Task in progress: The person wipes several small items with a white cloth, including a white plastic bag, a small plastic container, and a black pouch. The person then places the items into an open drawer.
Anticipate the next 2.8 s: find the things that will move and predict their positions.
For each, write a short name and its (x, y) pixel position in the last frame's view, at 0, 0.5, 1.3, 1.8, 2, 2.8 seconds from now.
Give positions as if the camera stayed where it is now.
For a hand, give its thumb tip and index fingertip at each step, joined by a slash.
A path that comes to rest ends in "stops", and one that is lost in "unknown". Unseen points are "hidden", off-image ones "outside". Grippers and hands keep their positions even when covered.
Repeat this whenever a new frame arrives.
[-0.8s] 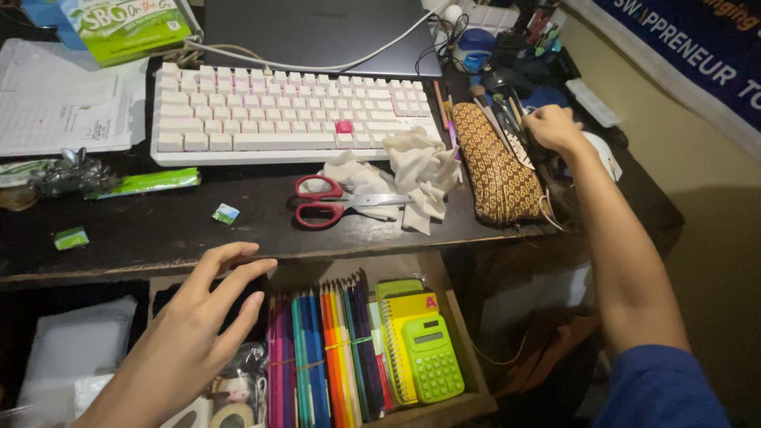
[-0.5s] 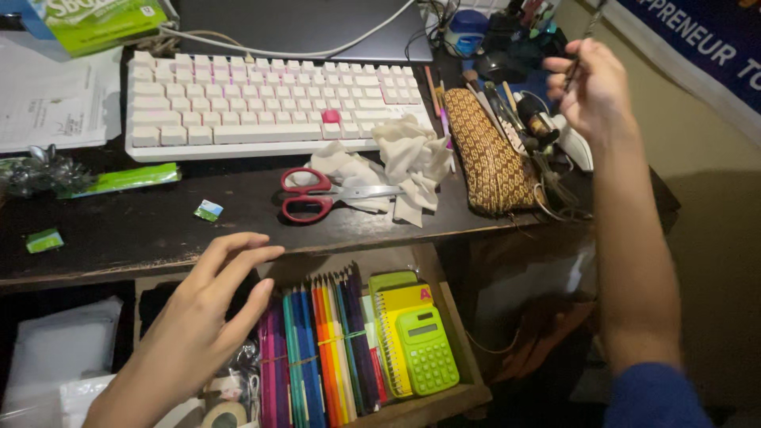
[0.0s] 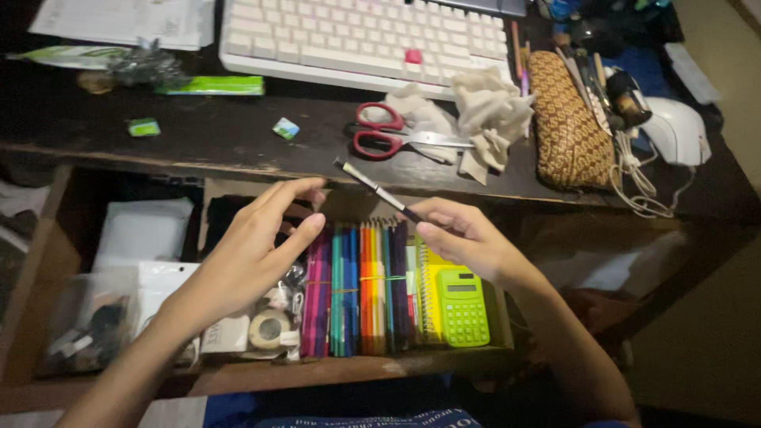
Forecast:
slim black and silver makeup brush: (379, 193) (542, 86) hidden hidden hidden hidden
crumpled white cloth: (476, 121) (476, 121) (459, 126) stops
left hand: (318, 221)/(320, 190) (310, 218)/(326, 187) (354, 189)/(361, 169) (314, 186)/(325, 167) (264, 177)/(275, 157) (62, 311)/(39, 291)
right hand: (416, 230)/(398, 221) (551, 137)/(548, 115) (471, 131)/(479, 107) (539, 120)/(545, 116) (541, 125)/(548, 109) (570, 304)/(565, 301)

